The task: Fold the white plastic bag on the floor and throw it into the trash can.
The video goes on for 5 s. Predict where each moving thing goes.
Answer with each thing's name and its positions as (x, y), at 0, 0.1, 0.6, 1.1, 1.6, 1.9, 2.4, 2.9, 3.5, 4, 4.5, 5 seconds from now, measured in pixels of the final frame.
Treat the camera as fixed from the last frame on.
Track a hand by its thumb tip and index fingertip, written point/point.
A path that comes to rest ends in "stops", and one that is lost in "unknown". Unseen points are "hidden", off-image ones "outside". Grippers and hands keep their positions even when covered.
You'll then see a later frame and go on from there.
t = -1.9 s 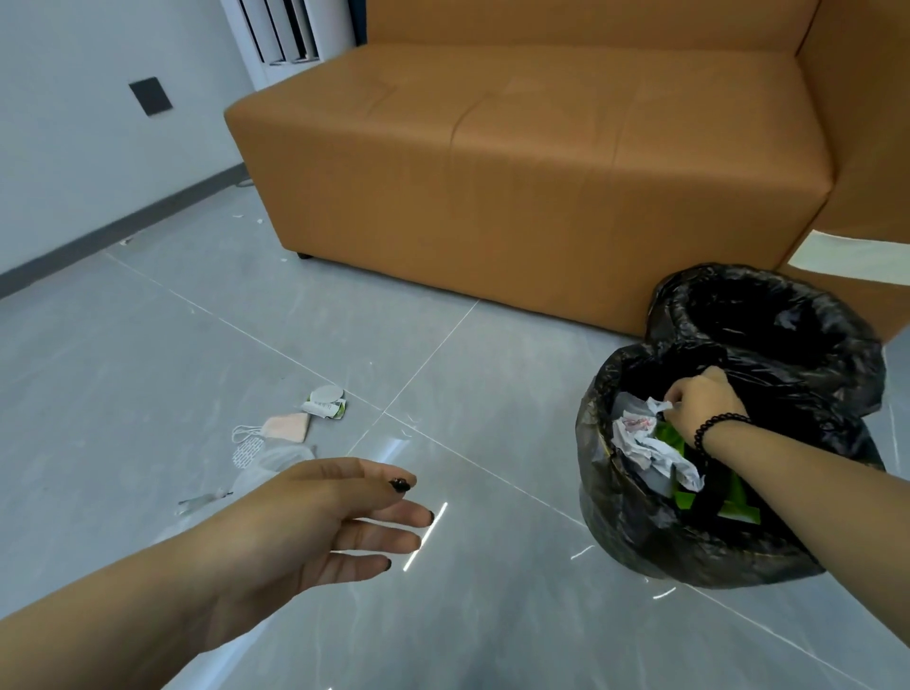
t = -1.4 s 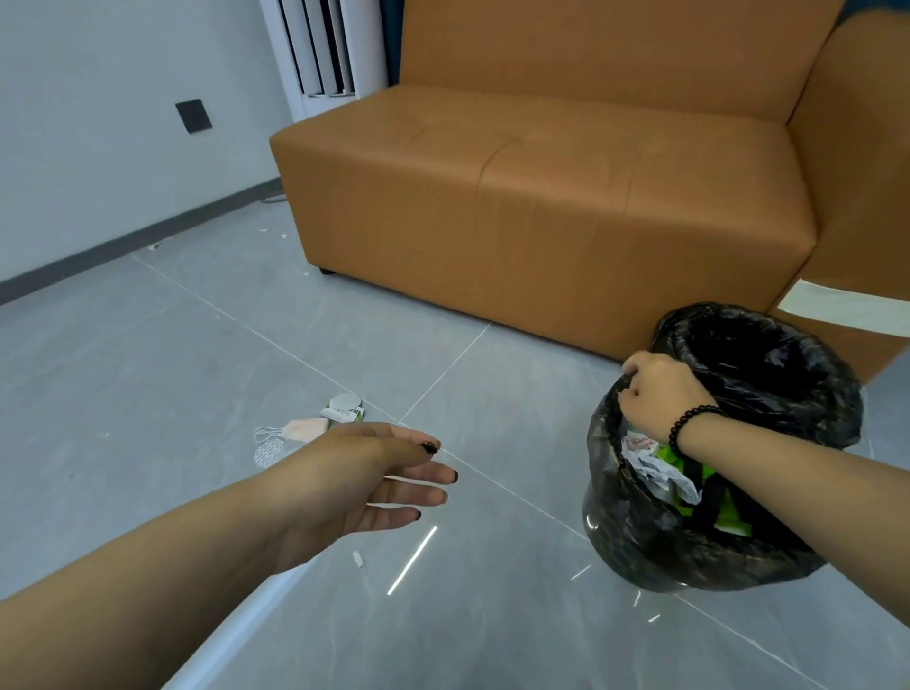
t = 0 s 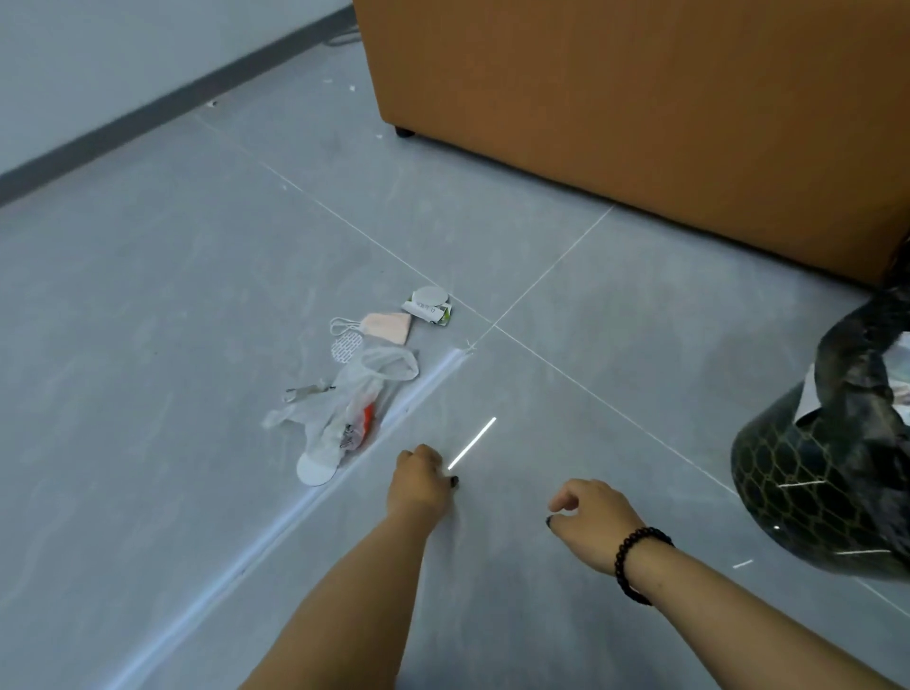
small white scrap: hidden hidden (526, 465) (523, 475) (525, 452) (576, 402) outside hidden hidden hidden hidden hidden
white plastic bag with red print: (343, 405) (343, 405) (343, 405) (347, 395) (413, 384) (496, 377) (690, 378) (900, 304) hidden outside outside hidden
left hand: (454, 481)/(442, 471) (454, 480)/(451, 486) (524, 466)/(523, 465) (357, 430)/(329, 432) (411, 424)/(395, 401) (479, 379)/(467, 371) (689, 389)/(643, 349) (906, 401)/(826, 342) unknown
right hand: (550, 510)/(547, 501) (552, 508)/(548, 502) (545, 473)/(541, 458) (541, 477)/(530, 467) (545, 454)/(534, 446) (595, 388)/(578, 386) outside unknown

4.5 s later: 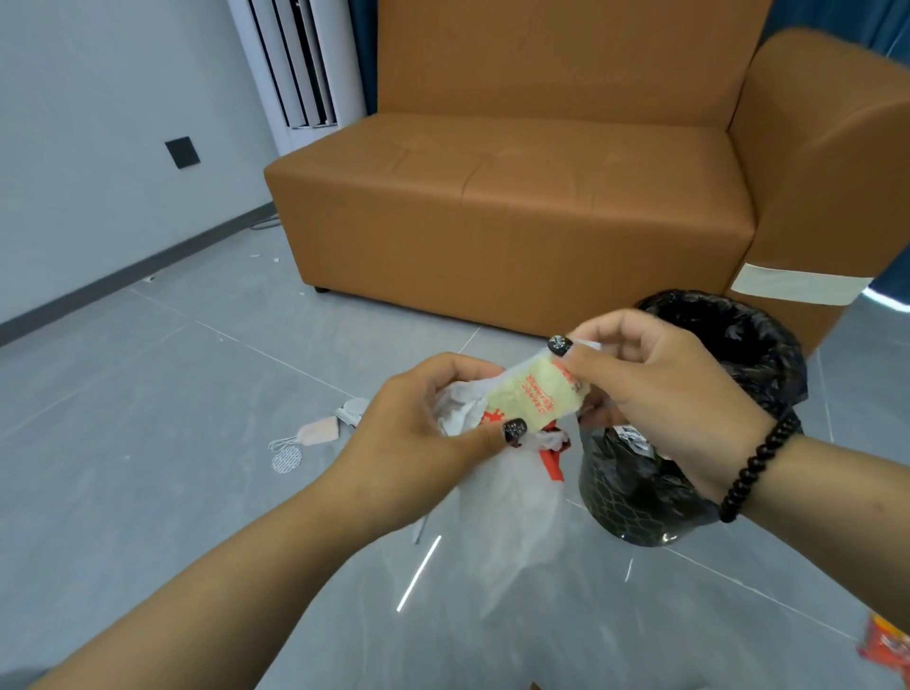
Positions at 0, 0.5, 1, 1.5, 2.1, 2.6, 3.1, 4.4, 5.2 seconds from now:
white plastic bag with red print: (515, 441) (498, 445) (528, 417) (526, 416) (535, 462) (504, 429) (505, 408) (498, 418) (690, 416)
left hand: (515, 426)/(510, 381) (515, 432)/(508, 410) (515, 401)/(528, 375) (508, 417)/(521, 399) (505, 382)/(524, 428) (504, 436)/(486, 392) (506, 409)/(538, 410) (497, 446)/(477, 386) (460, 439)/(463, 413)
right hand: (555, 351)/(558, 351) (523, 410)/(509, 383) (539, 401)/(552, 383) (518, 434)/(518, 359) (525, 407)/(548, 404) (529, 406)/(507, 375) (540, 401)/(539, 367) (511, 444)/(512, 416) (730, 414)/(722, 394)

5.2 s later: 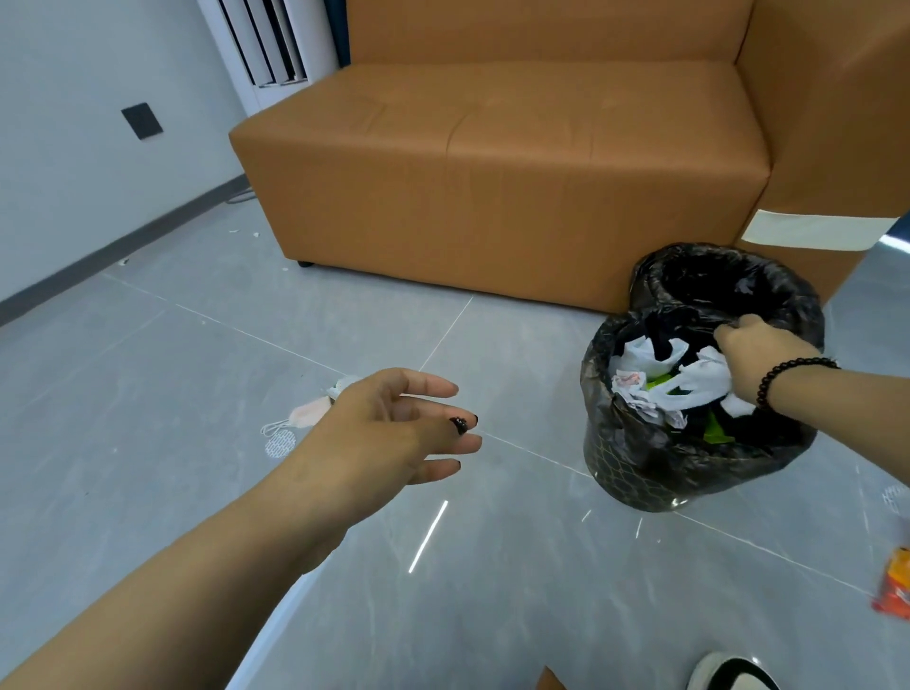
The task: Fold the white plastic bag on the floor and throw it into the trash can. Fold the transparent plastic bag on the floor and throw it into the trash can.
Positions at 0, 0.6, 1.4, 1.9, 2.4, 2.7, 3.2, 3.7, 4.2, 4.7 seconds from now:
white plastic bag with red print: (704, 380) (705, 400) stops
white round disc: (334, 534) (334, 534) (326, 532) (336, 520) (376, 486) (385, 485) (406, 434) (489, 318) (706, 430) (706, 430)
transparent plastic bag: hidden hidden (333, 443) (333, 443) (336, 443) (352, 434) (344, 488) (413, 375) (568, 354) (600, 371)
left hand: (454, 426)/(456, 396) (426, 450)/(432, 432) (325, 530)/(310, 512) (326, 525)/(325, 526) (321, 467)/(313, 462) (359, 461)/(352, 460) (331, 484)/(322, 471) (379, 339)/(372, 346) (507, 296)/(502, 304) (528, 316)/(549, 306)
right hand: (748, 376)/(740, 355) (680, 328)/(657, 338) (396, 490)/(383, 498) (359, 500)/(365, 490) (381, 492)/(379, 485) (390, 488)/(390, 485) (407, 427)/(411, 427) (500, 314)/(504, 315) (669, 259)/(658, 296) (676, 323)/(632, 314)

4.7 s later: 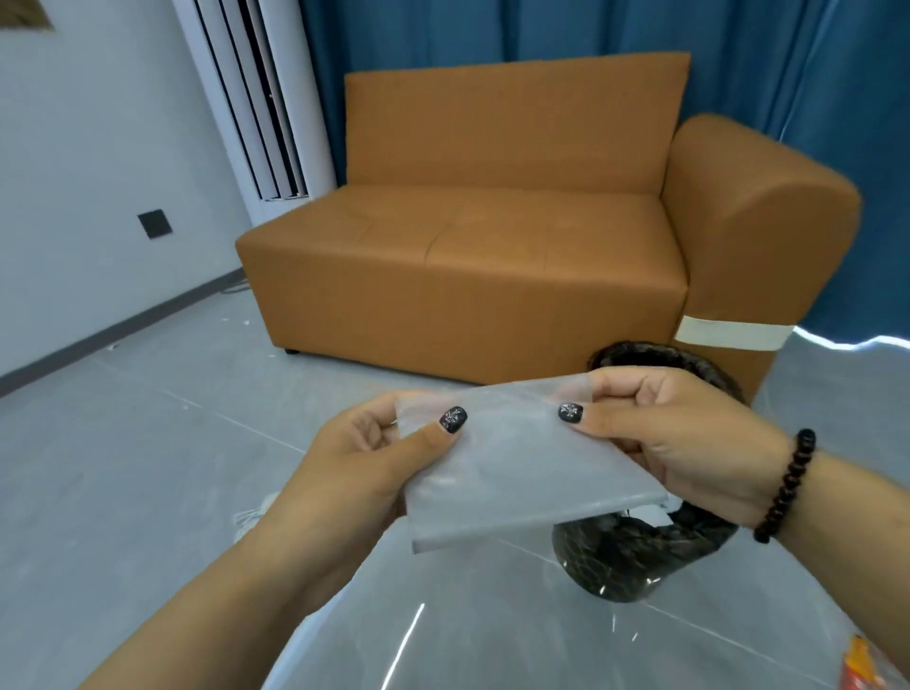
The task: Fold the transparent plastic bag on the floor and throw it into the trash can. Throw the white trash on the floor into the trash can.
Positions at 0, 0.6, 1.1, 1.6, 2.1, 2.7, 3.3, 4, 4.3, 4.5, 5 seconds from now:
transparent plastic bag: (519, 462) (486, 474) (481, 476) (470, 459) (478, 459) (642, 434) (618, 411) hidden hidden hidden hidden
left hand: (458, 423)/(478, 414) (414, 446)/(434, 457) (430, 448)/(436, 457) (422, 455)/(418, 437) (427, 463)/(435, 458) (508, 580)/(514, 534) (483, 621)/(506, 583) (399, 504)/(402, 497) (302, 529)/(304, 526) (253, 553)/(245, 548) (279, 531)/(266, 508)
right hand: (568, 427)/(543, 417) (536, 470)/(521, 469) (514, 454)/(518, 447) (512, 462)/(505, 426) (526, 456)/(506, 457) (662, 405)/(659, 398) (636, 389)/(636, 393) (619, 406)/(604, 408) (456, 436)/(441, 444) (380, 484)/(366, 493) (322, 525)/(321, 494)

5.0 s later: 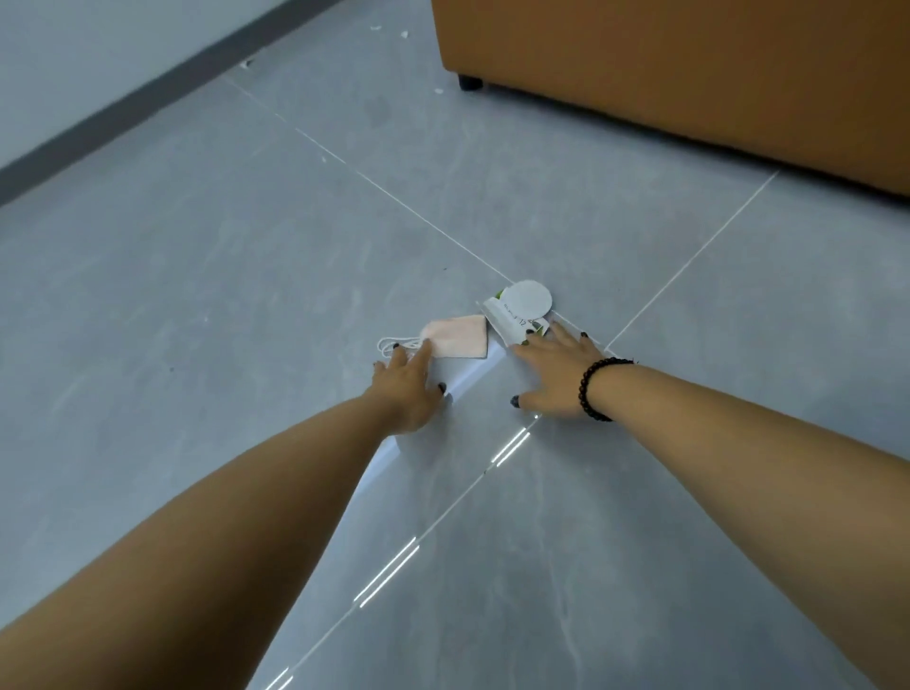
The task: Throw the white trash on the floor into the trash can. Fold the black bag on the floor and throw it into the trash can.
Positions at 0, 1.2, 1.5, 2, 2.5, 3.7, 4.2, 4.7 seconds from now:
pink face mask with patterned round seal: (454, 337) (473, 352) (464, 385) (711, 268) outside outside stops
white-green wrapper with white disc: (519, 313) (581, 473) (565, 484) outside hidden hidden hidden hidden
left hand: (443, 385)/(425, 340) (490, 368)/(433, 320) (478, 413)/(458, 409) outside/(854, 315) unknown
right hand: (513, 399)/(510, 342) (567, 402)/(597, 364) (561, 490)/(582, 465) outside unknown

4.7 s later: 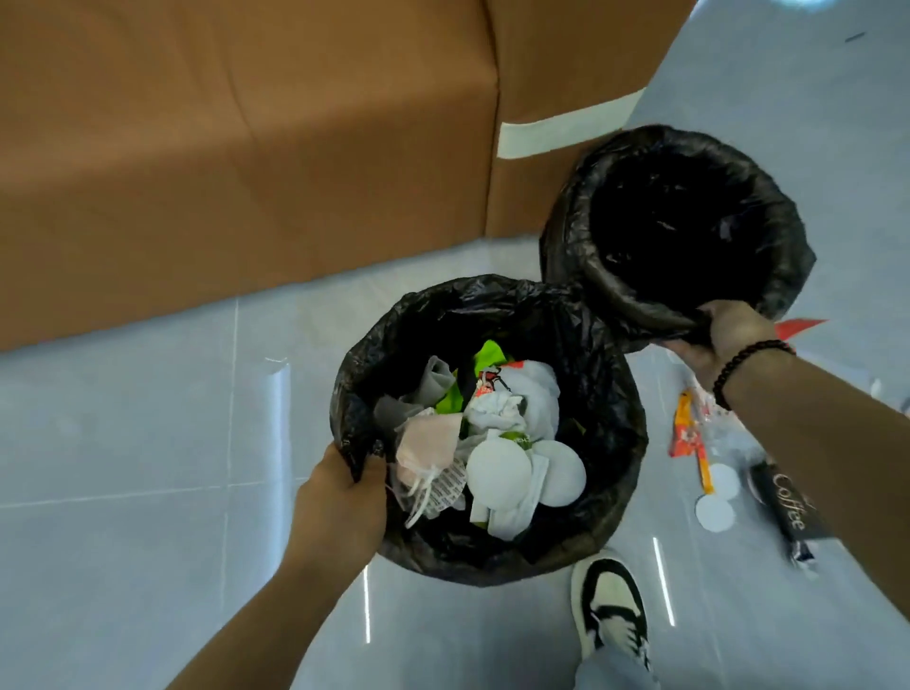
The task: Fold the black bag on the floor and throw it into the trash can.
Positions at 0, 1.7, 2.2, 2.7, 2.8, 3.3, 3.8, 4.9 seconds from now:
filled honeycomb-pattern trash can with black liner: (488, 430) (717, 237) (652, 334) (700, 347) stops
empty trash can with black liner: (675, 235) hidden hidden outside outside stops
black Coffee bag: (791, 502) (791, 502) (791, 502) (791, 502) (791, 502) (800, 499) (795, 504) (793, 521)
left hand: (371, 452)/(382, 445) (773, 277)/(719, 290) (688, 411)/(656, 422) (743, 426)/(723, 436) (772, 435)/(752, 461) (778, 499)/(758, 473) (739, 523)/(731, 491) (722, 519)/(748, 515)

